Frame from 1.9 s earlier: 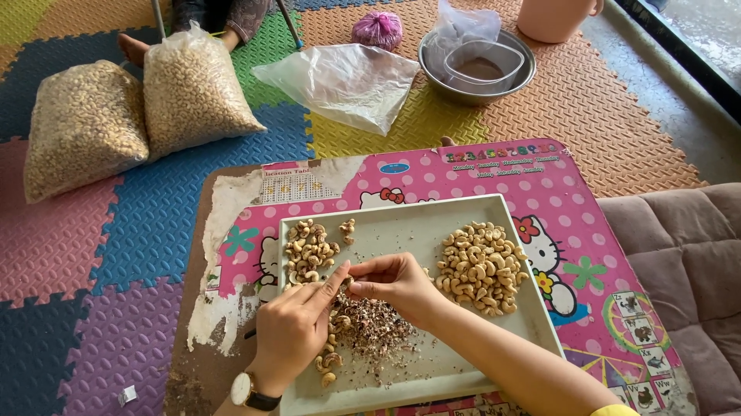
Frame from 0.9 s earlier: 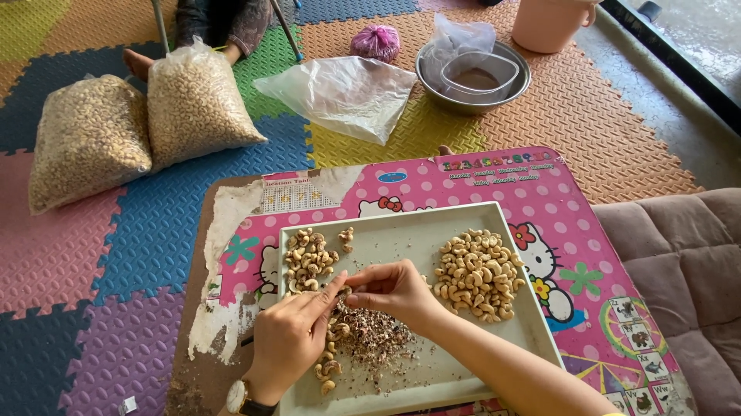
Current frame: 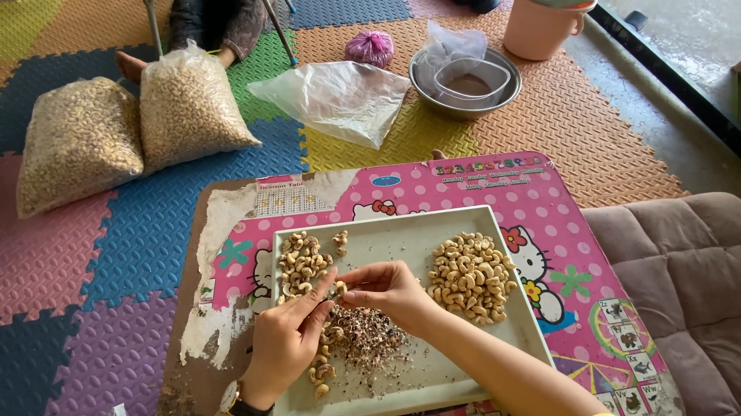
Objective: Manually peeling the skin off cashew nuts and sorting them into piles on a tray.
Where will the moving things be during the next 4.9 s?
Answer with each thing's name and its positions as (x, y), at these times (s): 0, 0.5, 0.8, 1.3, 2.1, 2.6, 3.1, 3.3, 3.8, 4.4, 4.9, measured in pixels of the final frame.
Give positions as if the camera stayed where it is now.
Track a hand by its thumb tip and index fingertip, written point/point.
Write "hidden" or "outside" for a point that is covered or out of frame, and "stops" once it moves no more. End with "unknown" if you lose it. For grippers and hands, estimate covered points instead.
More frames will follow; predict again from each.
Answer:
right hand: (351, 300)/(342, 281) (349, 304)/(342, 287) (350, 300)/(341, 288) (350, 300)/(342, 286) (355, 299)/(345, 284) (354, 299)/(344, 287) (357, 289)/(343, 288) (357, 288)/(346, 283) (357, 285)/(348, 281) (356, 286)/(348, 285) (353, 295)/(342, 283)

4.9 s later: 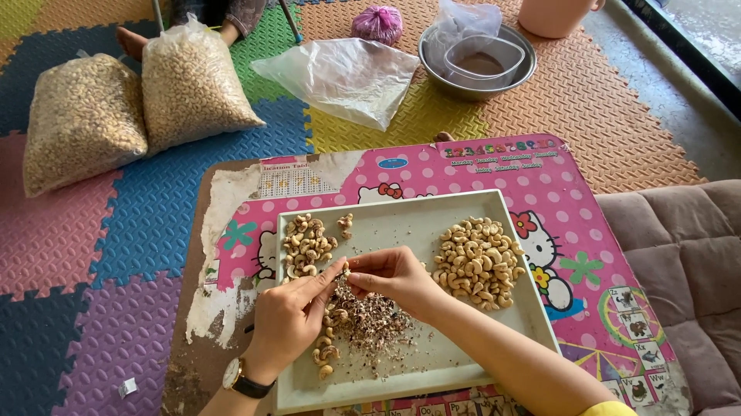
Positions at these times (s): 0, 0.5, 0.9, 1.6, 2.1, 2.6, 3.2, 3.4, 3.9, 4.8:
left hand: (325, 291)/(344, 257) (325, 290)/(344, 257) (326, 288)/(342, 257) (323, 291)/(342, 258) (323, 291)/(346, 260) (320, 291)/(346, 262) (323, 292)/(348, 260) (326, 290)/(349, 261) (327, 294)/(349, 265) (342, 295)/(345, 265)
right hand: (354, 281)/(343, 268) (356, 281)/(344, 272) (354, 282)/(344, 272) (354, 280)/(345, 274) (355, 283)/(346, 276) (355, 283)/(343, 275) (358, 279)/(345, 268) (359, 278)/(345, 268) (359, 279)/(346, 269) (348, 300)/(346, 293)

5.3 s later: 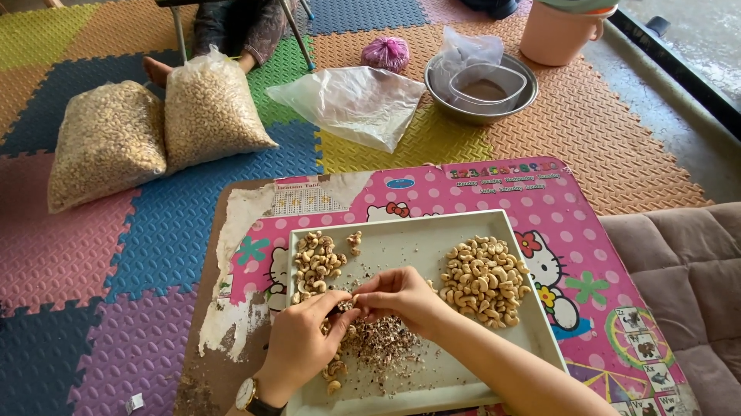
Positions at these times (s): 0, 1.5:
cashew nut: (348, 304) (359, 290)
left hand: (353, 314)/(350, 296) (344, 308)/(355, 272)

